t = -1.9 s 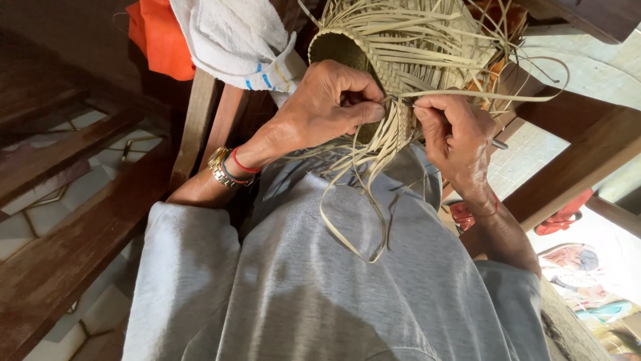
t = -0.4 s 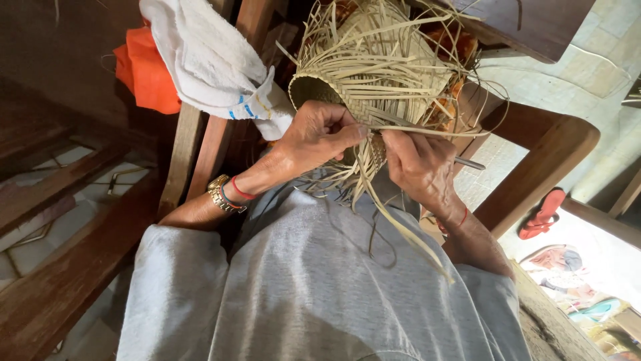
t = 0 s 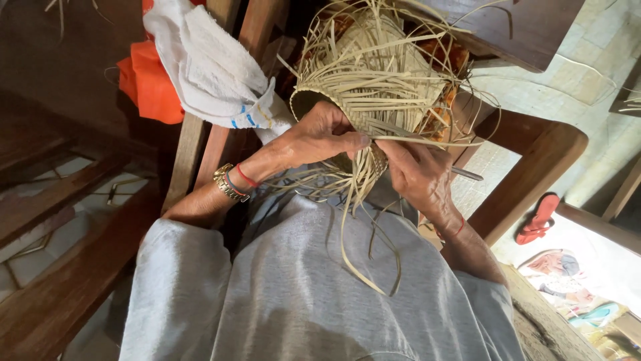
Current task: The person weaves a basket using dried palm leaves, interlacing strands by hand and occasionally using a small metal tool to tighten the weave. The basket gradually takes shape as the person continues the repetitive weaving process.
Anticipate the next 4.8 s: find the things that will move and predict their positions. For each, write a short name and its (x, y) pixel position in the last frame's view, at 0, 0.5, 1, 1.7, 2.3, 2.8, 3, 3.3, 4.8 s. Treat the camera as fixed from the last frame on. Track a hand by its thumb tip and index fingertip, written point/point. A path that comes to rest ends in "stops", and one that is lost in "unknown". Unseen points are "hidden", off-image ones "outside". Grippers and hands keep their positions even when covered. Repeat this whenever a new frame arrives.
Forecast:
thin metal weaving tool: (437, 164) (434, 168) (464, 189) (451, 173) (440, 159) (458, 166) (437, 161) (450, 161) (463, 174)
right hand: (387, 142)/(371, 134) (409, 151)/(383, 139) (437, 152)/(420, 133) (586, 166)/(563, 175) (414, 140)/(408, 143) (439, 148)/(431, 154) (402, 140)/(399, 140) (424, 136)/(419, 143) (414, 139)/(390, 136)

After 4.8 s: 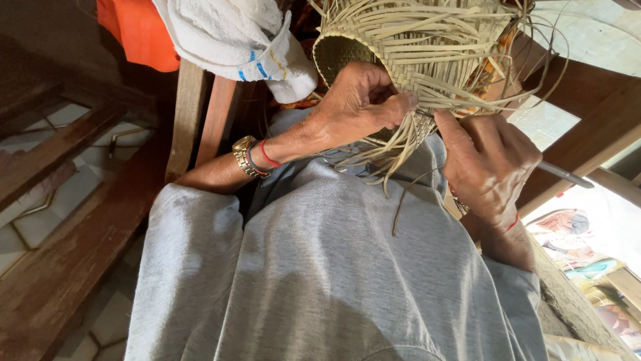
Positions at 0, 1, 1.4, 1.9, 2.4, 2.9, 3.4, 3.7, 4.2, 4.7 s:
thin metal weaving tool: (526, 160) (496, 155) (486, 133) (475, 124) (478, 123) (475, 125) (475, 125) (472, 123) stops
left hand: (414, 97)/(398, 118) (410, 95)/(398, 117) (410, 95)/(390, 124) (407, 86)/(388, 116) (408, 103)/(423, 98) (413, 121)/(413, 120) (406, 139)/(402, 150) (392, 116)/(399, 125) (391, 121)/(390, 142) (391, 121)/(386, 143)
right hand: (466, 109)/(435, 105) (455, 115)/(422, 106) (436, 102)/(424, 106) (430, 100)/(427, 104) (439, 101)/(441, 100) (442, 102)/(437, 109) (433, 100)/(433, 103) (430, 102)/(433, 100) (434, 101)/(434, 103) (434, 101)/(436, 105)

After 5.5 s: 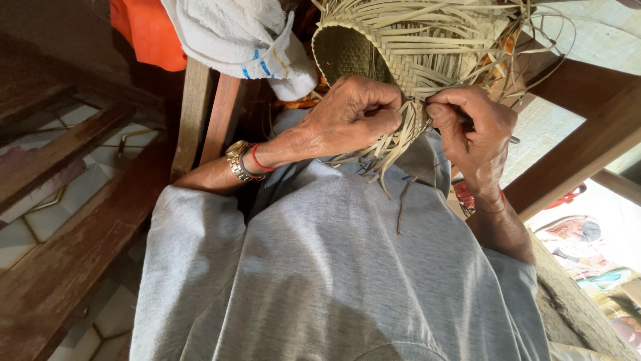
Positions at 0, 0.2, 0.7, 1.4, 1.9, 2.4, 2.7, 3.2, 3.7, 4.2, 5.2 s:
woven palm leaf basket: (405, 48) (404, 49) (404, 48) (407, 50) (408, 50) (407, 50) (408, 50) (410, 47) (413, 49) (414, 51) (413, 61)
thin metal weaving tool: (469, 119) (469, 120) (469, 119) (469, 120) (471, 120) (469, 121) (476, 122) (488, 140) (487, 142) (487, 144) (482, 157)
left hand: (393, 112)/(383, 130) (393, 111)/(384, 129) (395, 112)/(392, 129) (396, 111)/(404, 122) (395, 109)/(402, 123) (396, 109)/(398, 124) (401, 106)/(402, 120) (422, 97)/(392, 130) (415, 109)/(393, 133) (428, 119)/(406, 129) (421, 111)/(403, 138)
right hand: (433, 95)/(433, 100) (430, 98)/(430, 103) (433, 97)/(433, 102) (435, 96)/(436, 99) (438, 96)/(436, 100) (437, 97)/(437, 102) (430, 102)/(430, 105) (437, 117)/(422, 109) (442, 119)/(427, 115) (439, 120)/(428, 116) (464, 127)/(439, 118)

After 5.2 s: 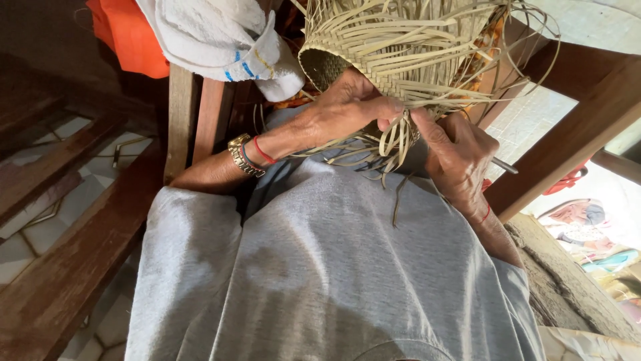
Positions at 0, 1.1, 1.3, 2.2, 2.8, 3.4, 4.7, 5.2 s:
woven palm leaf basket: (395, 54) (392, 51) (388, 51) (384, 52) (380, 51) (382, 51) (389, 44) (388, 45)
thin metal weaving tool: (471, 147) (521, 156) (527, 158) (511, 145) (488, 136) (494, 140) (466, 114) (463, 111)
left hand: (404, 105)/(388, 133) (399, 93)/(374, 123) (399, 92)/(369, 122) (395, 94)/(372, 117) (393, 92)/(377, 125) (390, 90)/(371, 118) (379, 101)/(402, 99) (394, 117)/(400, 111)
right hand: (452, 118)/(424, 111) (553, 194)/(540, 205) (473, 124)/(453, 122) (446, 106)/(410, 102) (437, 103)/(412, 99) (441, 107)/(402, 96) (421, 100)/(415, 95) (424, 94)/(419, 92)

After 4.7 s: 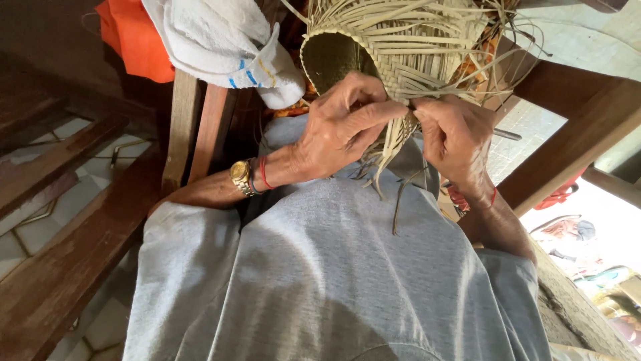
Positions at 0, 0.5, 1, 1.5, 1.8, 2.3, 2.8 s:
woven palm leaf basket: (393, 54) (392, 55) (388, 57) (388, 57) (387, 58) (388, 57) (385, 66)
thin metal weaving tool: (465, 123) (462, 120) (455, 120) (459, 122) (457, 121) (463, 129) (470, 141)
left hand: (382, 108)/(405, 106) (397, 123)/(403, 117) (392, 115)/(392, 108) (393, 113)/(384, 118) (392, 113)/(384, 116) (395, 107)/(379, 103) (401, 120)/(396, 126)
right hand: (422, 109)/(416, 104) (424, 103)/(420, 101) (420, 103)/(418, 99) (419, 107)/(420, 102) (420, 110)/(422, 102) (418, 107)/(421, 112) (437, 114)/(406, 113)

